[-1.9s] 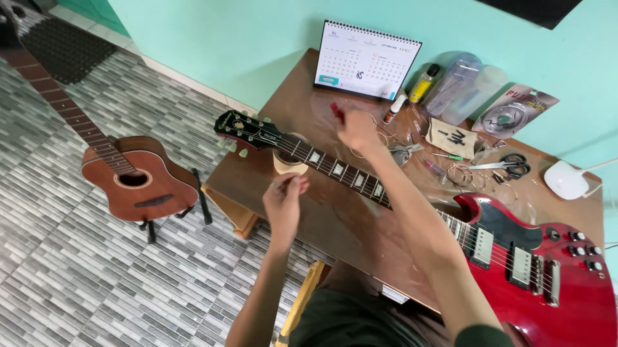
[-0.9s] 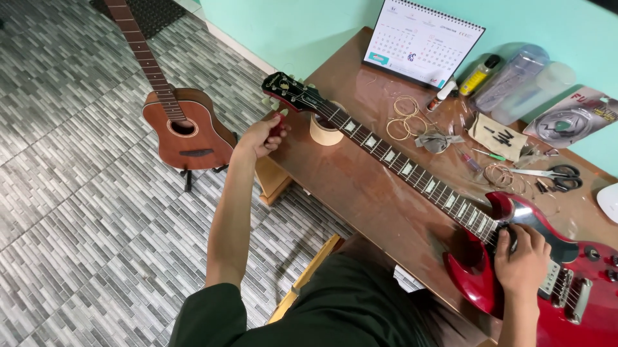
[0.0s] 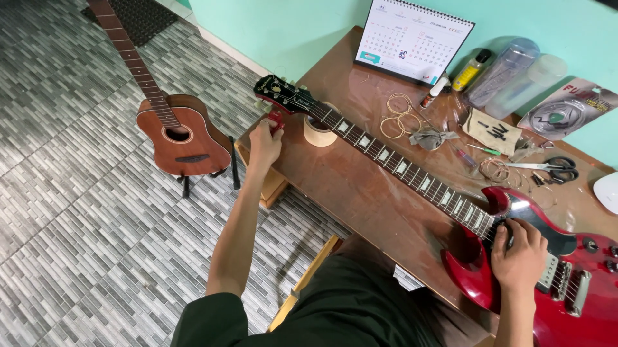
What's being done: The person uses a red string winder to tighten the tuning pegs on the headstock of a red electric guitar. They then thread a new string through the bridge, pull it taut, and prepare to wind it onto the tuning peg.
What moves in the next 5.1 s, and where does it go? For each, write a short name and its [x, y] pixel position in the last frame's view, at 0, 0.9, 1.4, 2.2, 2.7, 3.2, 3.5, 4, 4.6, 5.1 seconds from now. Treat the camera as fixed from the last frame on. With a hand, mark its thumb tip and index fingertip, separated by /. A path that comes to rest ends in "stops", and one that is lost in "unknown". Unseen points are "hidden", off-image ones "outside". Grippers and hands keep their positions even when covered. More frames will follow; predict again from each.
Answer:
red string winder: [275, 122] [276, 123] [270, 119] [266, 116] [276, 124] [272, 125] [276, 123] [273, 123] [265, 121] [262, 110]
left hand: [279, 130]/[279, 130] [279, 136]/[280, 132] [262, 126]/[269, 130] [256, 116]/[260, 119] [281, 135]/[284, 133] [272, 133]/[274, 134] [280, 136]/[282, 135] [270, 132]/[273, 132] [270, 116]/[267, 114] [253, 102]/[252, 121]

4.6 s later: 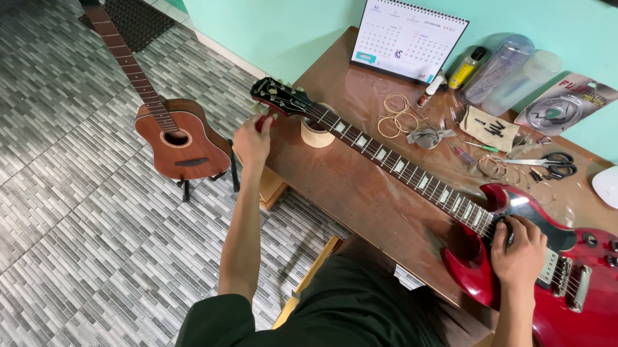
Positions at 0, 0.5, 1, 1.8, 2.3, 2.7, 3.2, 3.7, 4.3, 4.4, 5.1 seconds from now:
red string winder: [263, 122] [260, 111] [260, 113] [258, 116] [258, 113] [258, 115] [261, 115] [262, 118] [264, 116] [265, 117] [241, 118]
left hand: [268, 117]/[265, 115] [251, 104]/[250, 122] [254, 103]/[247, 124] [252, 122]/[252, 120] [248, 113]/[247, 114] [250, 117]/[249, 119] [258, 118]/[262, 115] [257, 125]/[258, 125] [265, 123]/[267, 121] [266, 127]/[266, 129] [243, 123]/[246, 122]

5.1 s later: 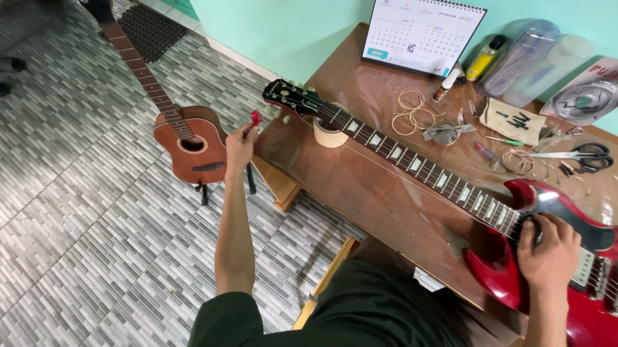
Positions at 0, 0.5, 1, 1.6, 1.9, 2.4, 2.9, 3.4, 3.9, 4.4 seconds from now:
red string winder: [253, 121] [263, 115] [259, 106] [258, 110] [259, 107] [258, 111] [263, 117] [263, 119] [260, 114] [262, 108]
left hand: [255, 127]/[258, 125] [265, 118]/[266, 132] [256, 104]/[256, 103] [255, 109]/[254, 113] [265, 105]/[265, 110] [254, 110]/[257, 112] [262, 124]/[265, 124] [270, 125]/[268, 119] [267, 115]/[265, 108] [259, 106]/[258, 102]
right hand: [529, 223]/[537, 215] [530, 223]/[535, 214] [529, 223]/[535, 215] [528, 222]/[535, 214] [532, 223]/[537, 216] [533, 221]/[538, 216] [537, 222]/[543, 215] [339, 108]/[340, 102] [315, 104]/[316, 103] [313, 105]/[316, 104]

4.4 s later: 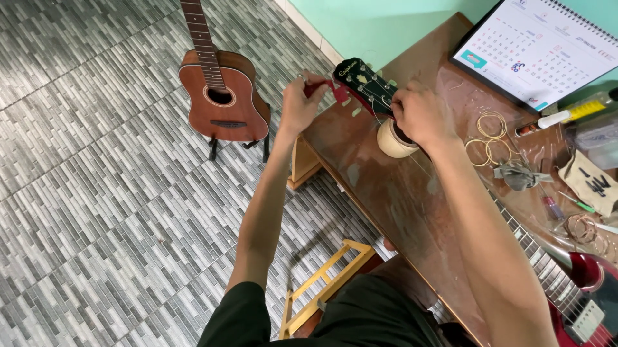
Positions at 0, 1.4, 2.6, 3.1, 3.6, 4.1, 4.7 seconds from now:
red string winder: [329, 89] [324, 101] [320, 95] [323, 85] [327, 90] [332, 96] [326, 95]
left hand: [327, 86]/[326, 81] [331, 103]/[330, 92] [314, 97]/[316, 98] [315, 76]/[318, 80] [329, 83]/[331, 83] [334, 102]/[337, 104] [321, 97]/[322, 103]
right hand: [393, 105]/[394, 104] [392, 107]/[393, 105] [540, 289]/[565, 271] stops

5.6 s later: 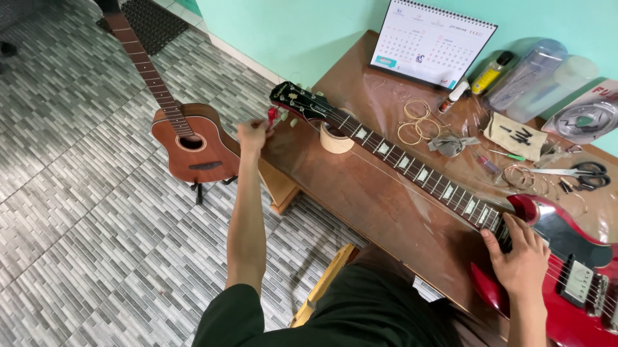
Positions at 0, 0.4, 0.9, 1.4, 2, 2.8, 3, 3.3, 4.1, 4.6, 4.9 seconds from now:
red string winder: [270, 118] [272, 117] [272, 118] [270, 117] [266, 114] [265, 126] [312, 163] [360, 186] [346, 191] stops
left hand: [267, 121]/[269, 126] [274, 123]/[276, 128] [270, 123]/[272, 125] [266, 122]/[269, 125] [257, 107]/[259, 111] [270, 127]/[273, 127] [310, 163]/[315, 156] [369, 199]/[372, 194] [284, 94]/[292, 86] [263, 69]/[268, 69] [277, 95]/[279, 86]
right hand: [485, 234]/[505, 214] [485, 234]/[506, 215] [484, 235]/[505, 216] [486, 235]/[506, 215] [485, 234]/[506, 216] [488, 234]/[508, 215] [487, 235]/[508, 217] [480, 225]/[506, 208] [287, 101]/[293, 103] [293, 91]/[290, 94] [289, 91]/[288, 89]

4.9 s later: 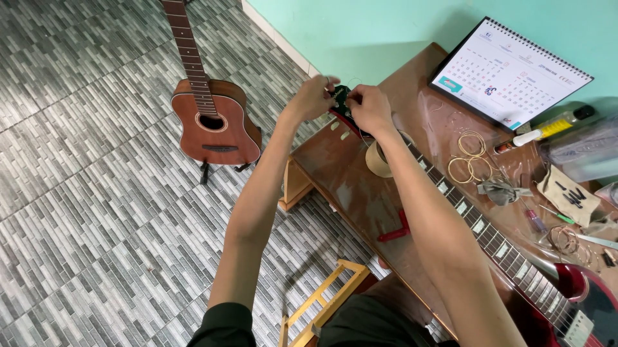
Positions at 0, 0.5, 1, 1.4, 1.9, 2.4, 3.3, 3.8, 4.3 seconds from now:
left hand: [334, 101]/[338, 90] [333, 91]/[333, 91] [333, 91]/[330, 92] [338, 91]/[336, 90] [349, 86]/[351, 90] [347, 94]/[349, 95] [344, 106]/[343, 101] stops

